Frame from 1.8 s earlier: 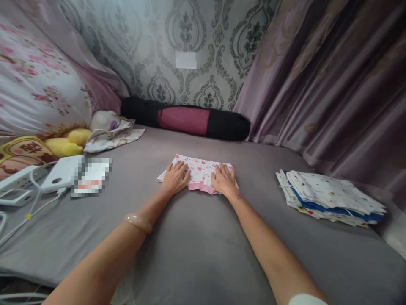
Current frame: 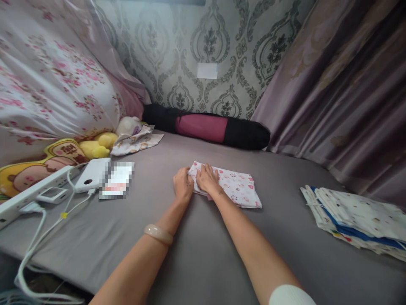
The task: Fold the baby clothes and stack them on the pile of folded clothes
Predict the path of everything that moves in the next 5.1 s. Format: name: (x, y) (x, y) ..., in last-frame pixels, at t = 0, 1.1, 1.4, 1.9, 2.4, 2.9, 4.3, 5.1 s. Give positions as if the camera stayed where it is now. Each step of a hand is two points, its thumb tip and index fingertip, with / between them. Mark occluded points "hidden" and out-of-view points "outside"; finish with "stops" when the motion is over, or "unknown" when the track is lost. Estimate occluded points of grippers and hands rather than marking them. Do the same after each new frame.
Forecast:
white baby top with pink print and collar: (225, 184) (219, 185) (219, 184) (214, 183) (215, 183) (216, 184) (217, 183) (319, 183)
left hand: (186, 176)/(191, 169) (202, 179)/(205, 175) (206, 181)/(206, 179) (206, 182)/(207, 179) (206, 182)/(207, 179) (206, 182)/(207, 178) (199, 172)/(195, 172) (306, 170)/(298, 170)
right hand: (199, 171)/(201, 166) (209, 177)/(209, 170) (208, 177)/(209, 170) (221, 180)/(221, 173) (228, 179)/(228, 172) (239, 183)/(239, 177) (248, 185)/(254, 188) (394, 186)/outside

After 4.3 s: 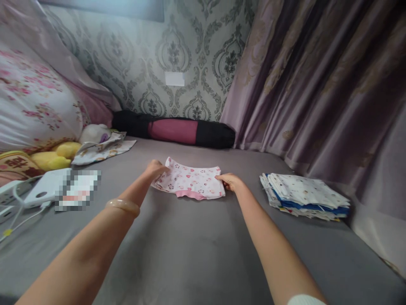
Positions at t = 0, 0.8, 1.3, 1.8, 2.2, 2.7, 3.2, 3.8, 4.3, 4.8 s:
white baby top with pink print and collar: (190, 180) (271, 169) (312, 178) (296, 189) (308, 189) (272, 178) stops
left hand: (168, 172)/(165, 171) (249, 157)/(244, 158) (286, 172)/(282, 174) (249, 180)/(244, 180) (192, 192)/(191, 191) (101, 197)/(95, 194) (94, 190)/(81, 189) (69, 173)/(67, 175) (80, 156)/(79, 158) (84, 156)/(86, 155)
right hand: (214, 178)/(219, 179) (308, 163)/(314, 165) (351, 171)/(355, 170) (316, 179)/(318, 180) (294, 177)/(297, 175) (251, 192)/(250, 191) (230, 201)/(227, 200) (228, 203)/(226, 202) unknown

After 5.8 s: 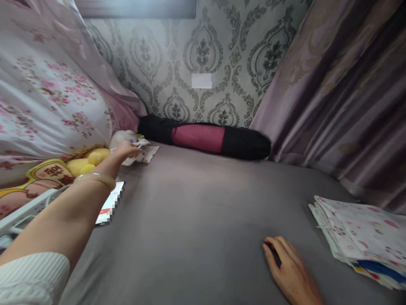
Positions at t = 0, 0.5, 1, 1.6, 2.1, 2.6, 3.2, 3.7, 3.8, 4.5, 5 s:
white lion-print baby shirt: (140, 152) (182, 168) (217, 176) (225, 192) (217, 186) (214, 189) (225, 202) (243, 170) (242, 170) (239, 282) (215, 233)
left hand: (144, 150)/(138, 153) (198, 142)/(191, 141) (236, 150)/(234, 142) (204, 144)/(200, 146) (204, 154)/(201, 149) (174, 160)/(174, 158) (180, 132)/(183, 130) (195, 131)/(195, 132) (196, 129)/(195, 130) (130, 166)/(140, 150) (192, 182)/(192, 183)
right hand: (266, 248)/(264, 244) (248, 222)/(244, 228) (228, 170)/(227, 171) (276, 228)/(267, 225) (234, 182)/(230, 176) (232, 184)/(230, 184) (338, 147)/(319, 141) (312, 145)/(307, 145) (316, 142)/(310, 144) unknown

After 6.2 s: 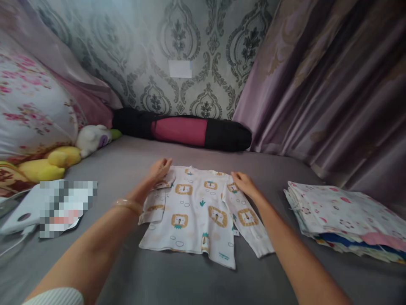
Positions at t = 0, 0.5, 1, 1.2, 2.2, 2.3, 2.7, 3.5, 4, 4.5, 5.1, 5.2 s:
left hand: (171, 163)/(169, 168) (144, 191)/(138, 195) unknown
right hand: (231, 176)/(231, 181) (253, 216)/(256, 219) (258, 220)/(261, 220) (267, 198)/(269, 199) (261, 197)/(258, 196) (247, 212)/(248, 218) (228, 249)/(238, 265) (235, 243)/(241, 249) (204, 214)/(210, 198) (207, 198)/(210, 192) (203, 184)/(209, 175) (204, 185)/(209, 176)

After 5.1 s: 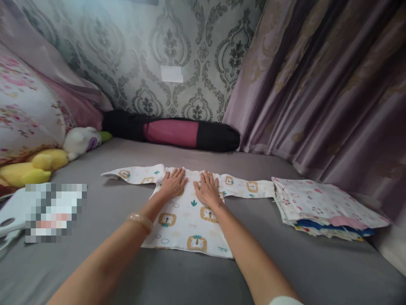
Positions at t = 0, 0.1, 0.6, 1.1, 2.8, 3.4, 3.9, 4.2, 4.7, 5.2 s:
left hand: (185, 179)/(185, 171) (184, 181)/(184, 173) (176, 192)/(176, 183) (176, 192)/(175, 182) (206, 190)/(211, 185) (222, 189)/(222, 180) (227, 196)/(223, 178) (228, 198)/(225, 179) (187, 179)/(188, 172) (172, 179)/(175, 172)
right hand: (196, 182)/(201, 173) (196, 183)/(201, 174) (208, 188)/(215, 180) (213, 188)/(219, 181) (253, 188)/(260, 184) (249, 181)/(253, 182) (255, 173)/(252, 171) (256, 169)/(251, 166) (236, 162)/(233, 158) (201, 170)/(198, 169)

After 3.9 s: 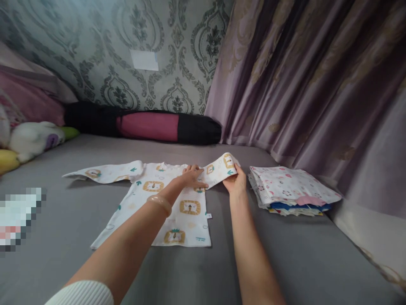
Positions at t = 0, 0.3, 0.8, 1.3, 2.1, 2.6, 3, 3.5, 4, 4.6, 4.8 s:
left hand: (207, 188)/(204, 171) (208, 190)/(206, 171) (166, 174)/(167, 167) (149, 175)/(152, 168) (151, 177)/(157, 173) stops
right hand: (233, 164)/(230, 161) (233, 160)/(229, 156) (214, 154)/(211, 150) (180, 164)/(177, 163) (176, 170)/(181, 164) (181, 175)/(190, 167) (188, 174)/(197, 167) (182, 172)/(190, 164) unknown

